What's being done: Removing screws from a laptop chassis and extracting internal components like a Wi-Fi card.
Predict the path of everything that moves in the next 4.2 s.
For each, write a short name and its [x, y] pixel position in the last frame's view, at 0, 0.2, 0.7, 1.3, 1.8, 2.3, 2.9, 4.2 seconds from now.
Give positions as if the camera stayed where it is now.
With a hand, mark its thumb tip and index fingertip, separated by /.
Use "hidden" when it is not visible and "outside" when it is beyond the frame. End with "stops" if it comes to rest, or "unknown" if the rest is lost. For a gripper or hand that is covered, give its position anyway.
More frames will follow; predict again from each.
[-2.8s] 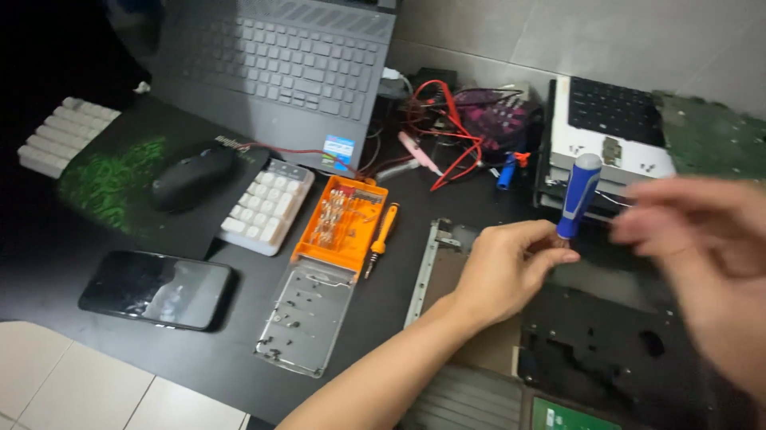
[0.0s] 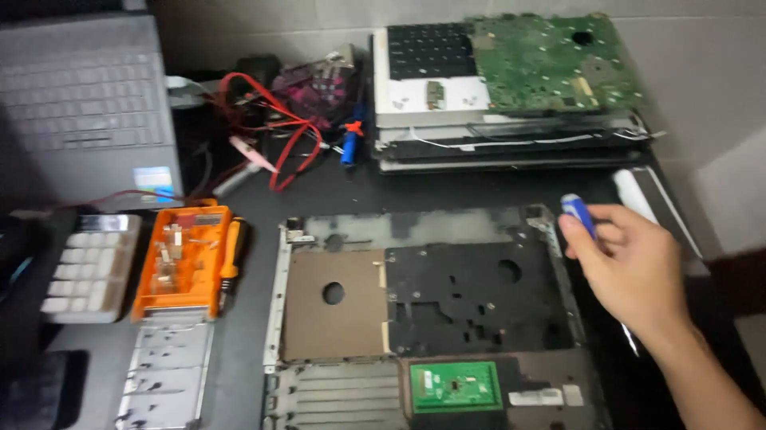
blue-handled screwdriver: [594, 257] [578, 248] [579, 246] [575, 239] [569, 228] [544, 235] [492, 247] [492, 247]
right hand: [566, 222]/[572, 219] [561, 229]/[577, 233] [569, 230]/[586, 241] [569, 224]/[586, 221] [562, 218]/[570, 202] [479, 212]/[473, 202] [293, 145]/[295, 147] [427, 90]/[420, 86]

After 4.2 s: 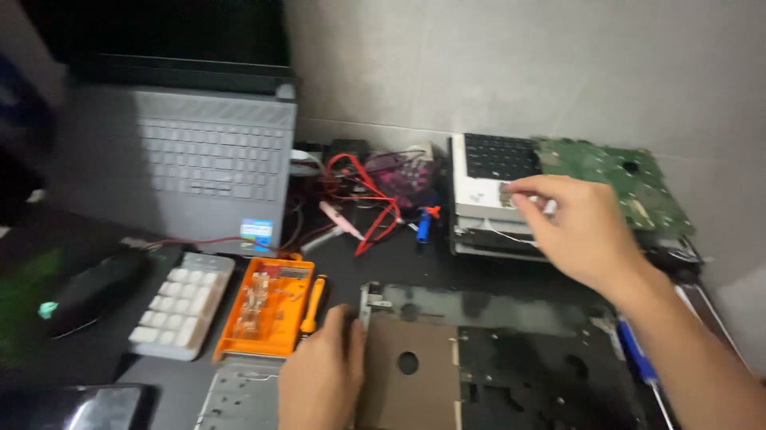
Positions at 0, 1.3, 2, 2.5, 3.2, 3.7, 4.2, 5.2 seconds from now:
white and black cleaning brush: [704, 313] [502, 299] [416, 277] [450, 326] [484, 365] [496, 374] [494, 390] [491, 411]
small green USB circuit board: [506, 195] [506, 195] [516, 264] [526, 330] [521, 373] [523, 386] [521, 376] [513, 369]
left hand: [362, 327]/[353, 320] [494, 302]/[500, 292] [425, 276]/[418, 254] [485, 341]/[456, 296] [522, 372]/[496, 333] [533, 385]/[507, 341] [528, 400]/[505, 352] [529, 415]/[507, 363]
right hand: [522, 199]/[511, 193] [540, 307]/[534, 260] [529, 207]/[529, 218] [550, 341]/[531, 307] [545, 395]/[534, 370] [543, 399]/[532, 378] stops

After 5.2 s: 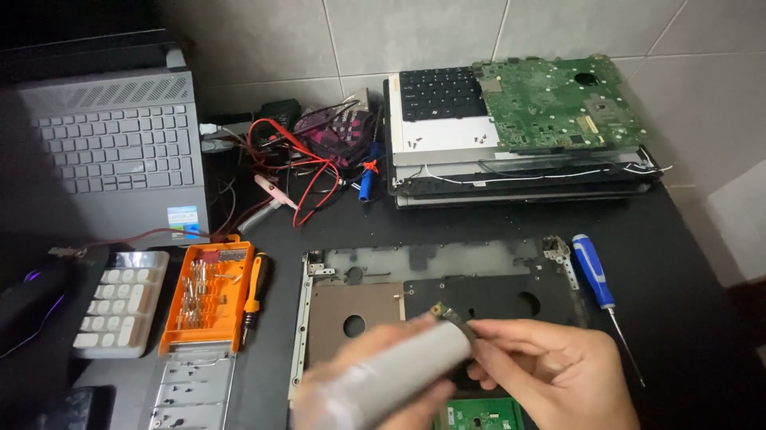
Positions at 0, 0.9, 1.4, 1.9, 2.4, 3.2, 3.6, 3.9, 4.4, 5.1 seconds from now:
white and black cleaning brush: [389, 376] [386, 368] [396, 380] [381, 373] [368, 357] [364, 348] [374, 368] [376, 377] [347, 345] [361, 329]
small green USB circuit board: [452, 320] [466, 346] [445, 320] [465, 342] [460, 342] [459, 340] [466, 340] [463, 328] [464, 333] [458, 319]
left hand: [444, 370]/[420, 321] [437, 361]/[415, 317] [441, 371]/[423, 321] [446, 374]/[429, 329] [438, 365]/[409, 324] [427, 360]/[403, 315] [433, 374]/[411, 329] [437, 388]/[412, 334] [411, 340]/[385, 300] [407, 340]/[387, 311]
right hand: [476, 353]/[467, 328] [475, 354]/[464, 333] [476, 352]/[465, 332] [473, 359]/[463, 336] [479, 360]/[471, 336] [481, 357]/[471, 335] [482, 357]/[472, 334] [487, 353]/[479, 329] [489, 351]/[483, 323] [481, 346]/[474, 325]

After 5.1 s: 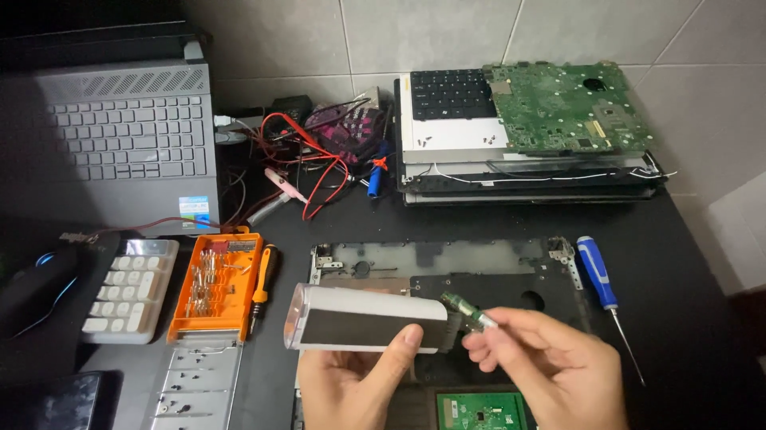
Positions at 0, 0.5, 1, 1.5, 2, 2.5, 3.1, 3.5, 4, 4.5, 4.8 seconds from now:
white and black cleaning brush: [371, 320] [378, 339] [403, 350] [415, 373] [387, 342] [366, 313] [375, 324] [399, 353] [395, 355] [407, 363] [405, 364]
small green USB circuit board: [467, 312] [469, 323] [478, 331] [475, 323] [483, 331] [478, 320] [477, 322] [483, 322] [474, 312] stops
left hand: [416, 331]/[396, 304] [440, 338]/[413, 304] [445, 342]/[415, 302] [461, 367]/[437, 323] [451, 356]/[427, 315] [427, 327]/[406, 294] [436, 340]/[410, 300] [448, 357]/[427, 308] [446, 346]/[422, 303] [457, 368]/[438, 321] [452, 368]/[431, 319]
right hand: [487, 340]/[480, 320] [490, 334]/[477, 345] [486, 337]/[475, 348] [491, 341]/[479, 347] [496, 338]/[483, 346] [501, 334]/[490, 335] [498, 336]/[485, 337] [500, 334]/[483, 338] [496, 327]/[487, 339] [493, 329]/[492, 347] [494, 329]/[498, 349]

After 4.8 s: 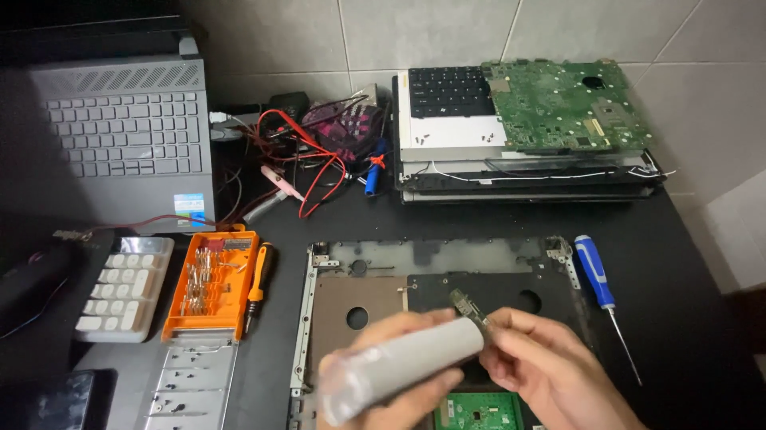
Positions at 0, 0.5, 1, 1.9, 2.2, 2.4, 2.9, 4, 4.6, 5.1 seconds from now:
white and black cleaning brush: [402, 363] [389, 350] [371, 331] [372, 332] [364, 332] [387, 343] [404, 345] [384, 342] stops
small green USB circuit board: [468, 308] [469, 308] [467, 313] [464, 329] [462, 324] [465, 332] [478, 334] [473, 323] [474, 327] [467, 331]
left hand: [450, 367]/[428, 317] [444, 362]/[422, 312] [426, 334]/[402, 293] [429, 336]/[409, 301] [422, 335]/[395, 293] [427, 333]/[407, 292] [453, 351]/[432, 316] [441, 349]/[419, 307] [436, 356]/[412, 309] [429, 344]/[413, 303]
right hand: [492, 328]/[496, 347] [494, 326]/[493, 344] [488, 325]/[485, 350] [478, 347]/[471, 358] [481, 343]/[470, 356] [481, 344]/[471, 358] [476, 353]/[478, 336] [482, 336]/[462, 320] [484, 337]/[459, 330] [480, 340]/[457, 336]

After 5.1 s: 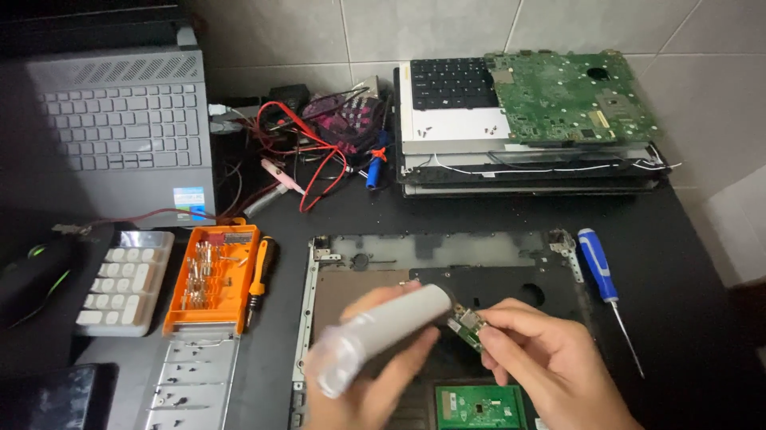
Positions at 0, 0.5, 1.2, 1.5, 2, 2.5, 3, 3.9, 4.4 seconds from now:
white and black cleaning brush: [381, 334] [398, 343] [395, 340] [397, 343] [386, 347] [403, 352] [388, 345] [387, 343] [385, 337]
small green USB circuit board: [468, 326] [475, 330] [475, 328] [474, 325] [472, 326] [484, 330] [480, 332] [474, 326] [473, 326]
left hand: [431, 339]/[415, 297] [448, 354]/[430, 308] [443, 349]/[424, 305] [445, 354]/[429, 309] [442, 360]/[422, 308] [454, 363]/[430, 313] [442, 354]/[419, 308] [443, 349]/[423, 307] [442, 341]/[421, 301]
right hand: [482, 334]/[458, 331] [480, 334]/[459, 331] [482, 334]/[457, 326] [483, 335]/[458, 325] [478, 336]/[455, 323] [478, 330]/[472, 314] [474, 329]/[479, 326] stops

